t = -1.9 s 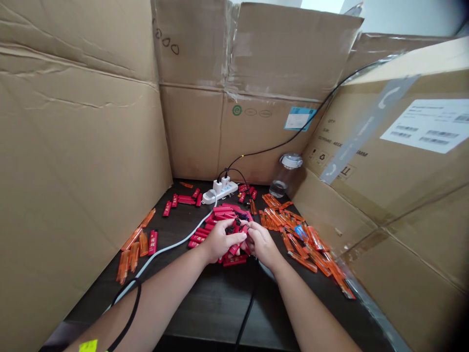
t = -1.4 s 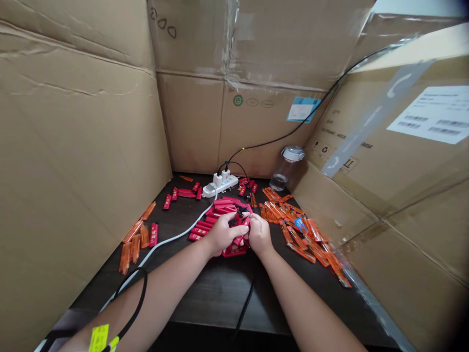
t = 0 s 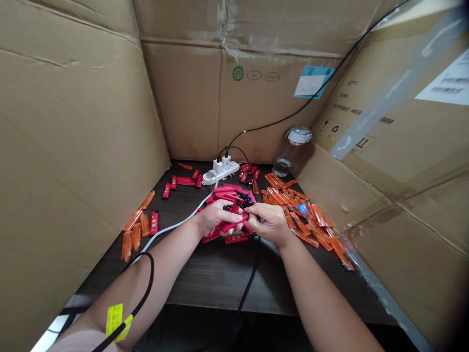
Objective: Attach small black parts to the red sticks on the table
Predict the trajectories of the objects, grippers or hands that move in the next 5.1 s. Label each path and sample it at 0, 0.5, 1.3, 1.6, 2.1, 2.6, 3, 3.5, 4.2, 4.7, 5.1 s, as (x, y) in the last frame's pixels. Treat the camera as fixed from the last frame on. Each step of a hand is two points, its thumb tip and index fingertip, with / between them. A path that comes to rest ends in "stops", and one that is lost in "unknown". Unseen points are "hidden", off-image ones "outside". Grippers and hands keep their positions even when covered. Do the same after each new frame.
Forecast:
red stick (lighter body): hidden hidden hidden hidden hidden hidden hidden (236, 206) (239, 207) (243, 211) (244, 213)
left hand: (244, 220)/(243, 216) (237, 220)/(242, 216) (248, 208)/(247, 203) (247, 210)/(247, 203) (248, 216)/(252, 211) (221, 202)/(235, 195) (226, 198)/(235, 189) (246, 207)/(247, 203) (246, 204)/(245, 201) (247, 219)/(252, 201) (248, 219)/(253, 202)
right hand: (250, 214)/(242, 215) (258, 207)/(250, 207) (248, 207)/(249, 208) (249, 209)/(249, 209) (248, 217)/(253, 218) (255, 194)/(257, 195) (251, 194)/(250, 193) (248, 204)/(247, 199) (251, 204)/(246, 206) (251, 206)/(250, 214) (252, 205)/(249, 214)

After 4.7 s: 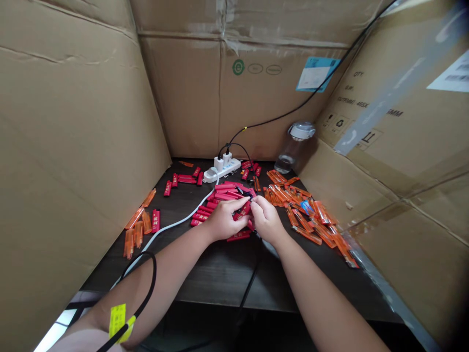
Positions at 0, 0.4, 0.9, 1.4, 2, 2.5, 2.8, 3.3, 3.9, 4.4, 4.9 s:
red stick (lighter body): (244, 208) (245, 210) (244, 207) (244, 206) (245, 206) (243, 205) (243, 204) (243, 210) (242, 209) (243, 209) (235, 197)
left hand: (249, 217)/(254, 198) (249, 216)/(254, 199) (249, 214)/(249, 197) (248, 213)/(250, 198) (250, 212)/(252, 196) (248, 211)/(251, 195) (245, 210)/(249, 193) (245, 214)/(254, 198) (245, 213)/(251, 200) (244, 214)/(251, 206) (240, 201)/(235, 189)
right hand: (252, 203)/(252, 211) (254, 203)/(250, 211) (253, 200)/(253, 210) (252, 200)/(253, 210) (255, 198)/(254, 209) (253, 197)/(251, 207) (252, 198)/(252, 206) (251, 203)/(251, 212) (251, 201)/(252, 211) (250, 202)/(252, 213) (248, 195)/(248, 200)

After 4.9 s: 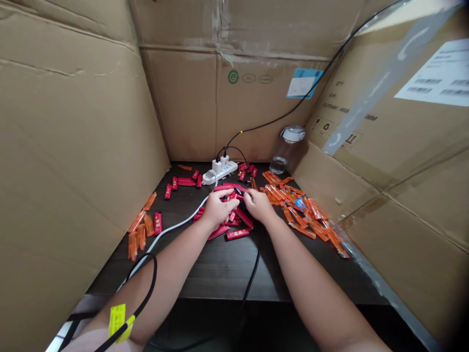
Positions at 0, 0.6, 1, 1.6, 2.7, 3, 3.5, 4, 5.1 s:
red stick (lighter body): (234, 198) (237, 205) (239, 212) (242, 205) (238, 204) (239, 215) hidden hidden hidden
left hand: (240, 201)/(234, 190) (246, 213)/(245, 209) (246, 222)/(244, 215) (249, 212)/(247, 199) (242, 206)/(245, 204) (244, 215)/(248, 218) (227, 199)/(227, 196) (238, 207)/(236, 199) (248, 204)/(248, 204)
right hand: (246, 196)/(246, 200) (249, 204)/(241, 202) (248, 214)/(248, 217) (248, 199)/(246, 197) (245, 209)/(244, 208) (246, 218)/(250, 220) (259, 192)/(263, 193) (257, 192)/(259, 193) (253, 201)/(252, 198)

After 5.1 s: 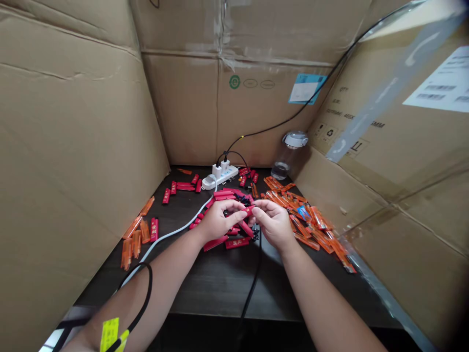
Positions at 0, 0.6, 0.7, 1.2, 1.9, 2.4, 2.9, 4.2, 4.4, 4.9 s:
red stick (lighter body): (243, 211) (241, 215) (242, 217) (244, 215) (238, 208) (238, 209) (242, 221) hidden hidden hidden
left hand: (248, 212)/(248, 212) (246, 220)/(252, 205) (247, 223)/(253, 205) (248, 223)/(250, 202) (244, 214)/(244, 197) (247, 215)/(244, 219) (246, 230)/(246, 232) (239, 223)/(236, 231) stops
right hand: (253, 209)/(252, 205) (249, 211)/(247, 218) (250, 212)/(248, 219) (253, 207)/(252, 218) (247, 206)/(249, 214) (248, 208)/(241, 202) (251, 222)/(243, 222) (245, 222)/(238, 222) stops

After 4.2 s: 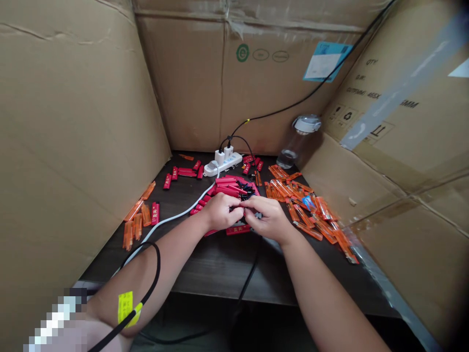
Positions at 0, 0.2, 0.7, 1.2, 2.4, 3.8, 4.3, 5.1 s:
left hand: (241, 210)/(237, 218) (242, 211)/(236, 219) (241, 208)/(236, 217) (240, 207)/(235, 215) (244, 195)/(243, 210) (248, 202)/(251, 207) (250, 207)/(254, 209) (238, 198)/(240, 196)
right hand: (247, 210)/(239, 209) (247, 211)/(239, 211) (246, 210)/(239, 209) (245, 210)/(237, 207) (249, 195)/(243, 193) (250, 205)/(251, 205) (253, 208)/(257, 209) (251, 186)/(254, 184)

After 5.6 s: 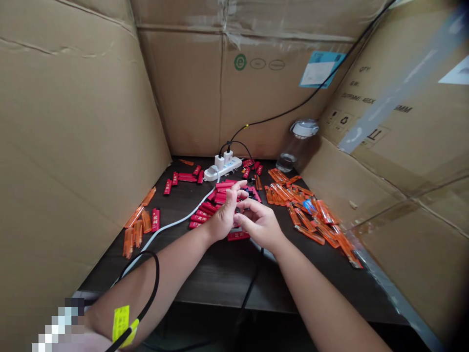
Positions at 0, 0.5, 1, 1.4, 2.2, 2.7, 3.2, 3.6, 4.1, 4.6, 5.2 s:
left hand: (229, 189)/(248, 183) (251, 199)/(254, 197) (250, 207)/(245, 204) (254, 208)/(253, 202) (252, 205)/(259, 194) (250, 207)/(256, 193) unknown
right hand: (234, 218)/(233, 211) (255, 201)/(249, 193) (251, 201)/(249, 202) (252, 204)/(250, 211) (257, 200)/(255, 208) (258, 199)/(259, 211) (246, 199)/(246, 200) (254, 203)/(248, 197) (249, 213)/(239, 208) (248, 219)/(239, 213) (253, 198)/(246, 194)

